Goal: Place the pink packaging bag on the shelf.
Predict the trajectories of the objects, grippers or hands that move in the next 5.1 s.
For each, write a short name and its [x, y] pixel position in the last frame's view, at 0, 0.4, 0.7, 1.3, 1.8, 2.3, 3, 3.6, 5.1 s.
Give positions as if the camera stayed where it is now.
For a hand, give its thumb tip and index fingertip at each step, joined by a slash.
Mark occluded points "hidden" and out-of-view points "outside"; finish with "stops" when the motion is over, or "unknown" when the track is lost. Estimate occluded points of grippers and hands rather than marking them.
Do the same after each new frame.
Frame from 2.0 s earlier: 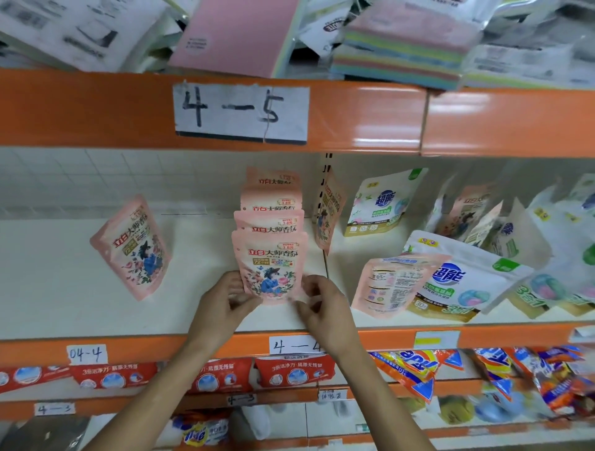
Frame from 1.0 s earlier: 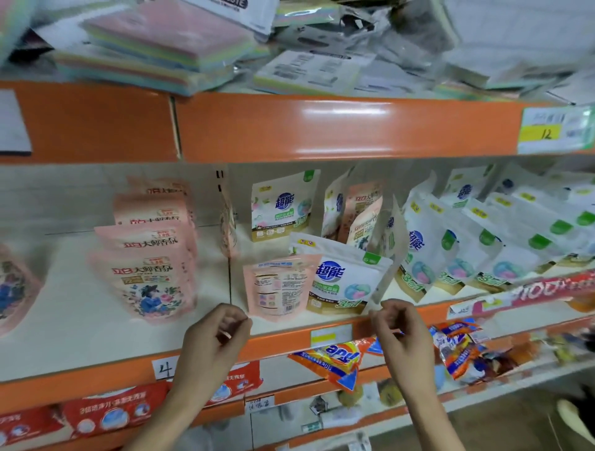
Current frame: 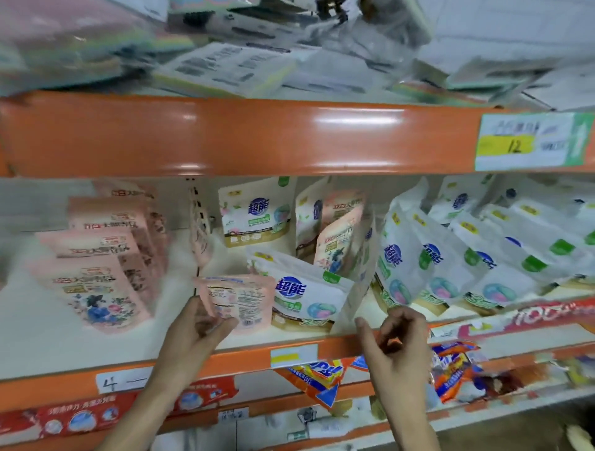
pink detergent pouch: [238, 302] [236, 303] [219, 300] [209, 300] [210, 300] [198, 310] [193, 303] stops
pink detergent pouch: [200, 228] [200, 228] [200, 228] [200, 228] [200, 228] [200, 228] [186, 228] [188, 221] [176, 219]
white laundry pod pouch: [301, 293] [301, 293] [299, 292] [302, 296] [322, 287] [299, 287] stops
left hand: [237, 321]/[224, 311] [225, 320]/[225, 306] [210, 319]/[207, 313] [198, 319]/[198, 303] [199, 318]/[193, 316] [181, 323]/[183, 308] [174, 322]/[176, 317] [174, 321]/[174, 322] [178, 325]/[175, 319]
right hand: [359, 324]/[384, 321] [341, 323]/[360, 310] [337, 315]/[350, 285] [327, 317]/[342, 336] [339, 322]/[353, 315] [283, 289]/[277, 294] [166, 205]/[181, 207] [193, 203]/[191, 210] [207, 199]/[200, 178]

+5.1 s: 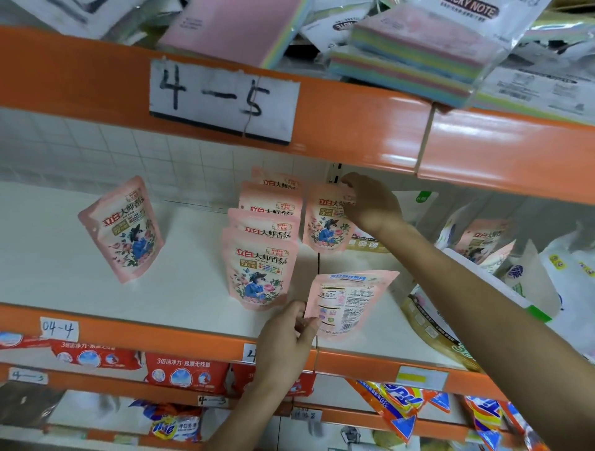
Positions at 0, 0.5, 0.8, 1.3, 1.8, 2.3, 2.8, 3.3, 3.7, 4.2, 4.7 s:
pink detergent pouch: [345, 301] [346, 307] [368, 282] [371, 280] [351, 250] [345, 238] [340, 227] stops
pink detergent pouch: [328, 218] [338, 190] stops
left hand: [320, 318]/[315, 311] [328, 319]/[321, 316] [358, 330]/[353, 322] [348, 318]/[342, 296] [344, 299]/[333, 261] [336, 290]/[335, 251] [335, 283]/[330, 246] [335, 283]/[329, 246] [339, 284]/[329, 248] [355, 303]/[345, 267] [284, 316]/[286, 291]
right hand: [350, 203]/[345, 182] [400, 268]/[406, 266] [350, 329]/[351, 310] [373, 306]/[366, 290] [354, 275]/[346, 259] [350, 265]/[343, 252] [344, 258]/[341, 245] [348, 257]/[340, 245] [345, 258]/[338, 248] [355, 281]/[358, 263] [348, 300]/[351, 284]

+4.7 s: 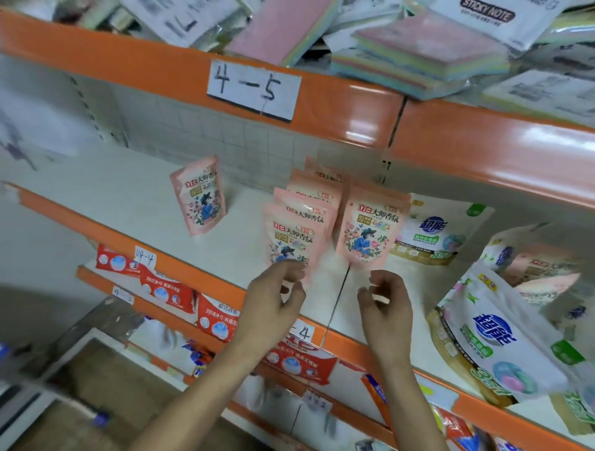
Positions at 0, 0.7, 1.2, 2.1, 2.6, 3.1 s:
pink detergent pouch: [199, 195] [201, 191] [200, 217] [383, 274] [365, 249] [370, 243]
left hand: [298, 284]/[304, 263] [199, 210]/[200, 209] [193, 229]/[201, 228] [313, 335]/[324, 326] [338, 316]/[349, 308] [327, 329]/[339, 320]
right hand: [363, 290]/[370, 276] [301, 315]/[307, 303] [274, 309]/[281, 296] [382, 295]/[381, 289] [362, 268]/[362, 259] [366, 267]/[373, 252]

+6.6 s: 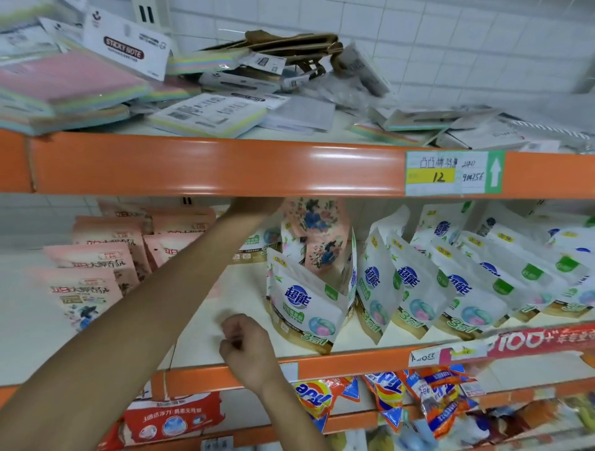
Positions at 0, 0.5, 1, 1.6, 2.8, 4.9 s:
pink detergent pouch: hidden hidden [209, 236] [181, 296] [175, 283] [166, 260]
right hand: [227, 343]/[223, 332] [232, 340]/[223, 328] [221, 295]/[244, 275] [211, 305]/[205, 317] [205, 293]/[192, 301] [230, 339]/[221, 327]

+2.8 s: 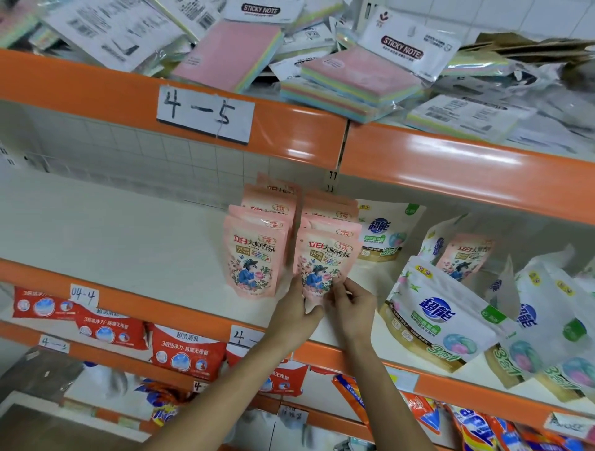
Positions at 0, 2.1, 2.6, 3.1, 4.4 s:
pink detergent pouch: [325, 263] [329, 238] stops
pink detergent pouch: [464, 258] hidden hidden [411, 207] [335, 284]
right hand: [337, 278]/[326, 282] [355, 328]/[347, 314] [353, 327]/[345, 314] [359, 323]/[353, 311] [341, 305]/[340, 313]

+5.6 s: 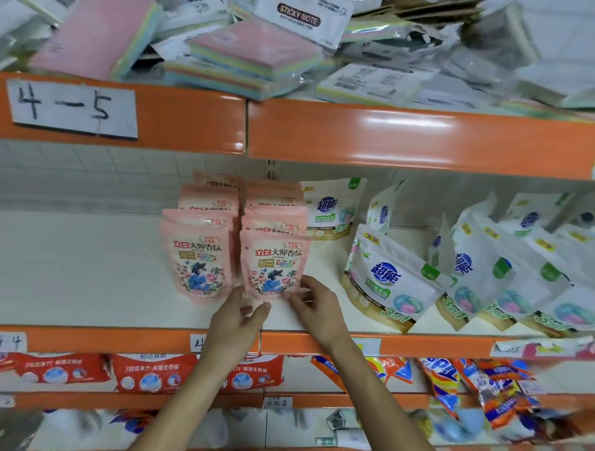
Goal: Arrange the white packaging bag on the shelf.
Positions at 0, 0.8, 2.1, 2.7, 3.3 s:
white laundry pod pouch: [441, 249] [441, 249] [447, 268] [454, 266] [455, 267]
left hand: [267, 301]/[254, 282] [371, 325]/[374, 328] [382, 299]/[363, 263] [372, 295]/[353, 269] [369, 295]/[351, 273]
right hand: [289, 292]/[290, 279] [445, 338]/[442, 337] [418, 314]/[473, 282] [436, 317]/[457, 314] [461, 305]/[458, 319]

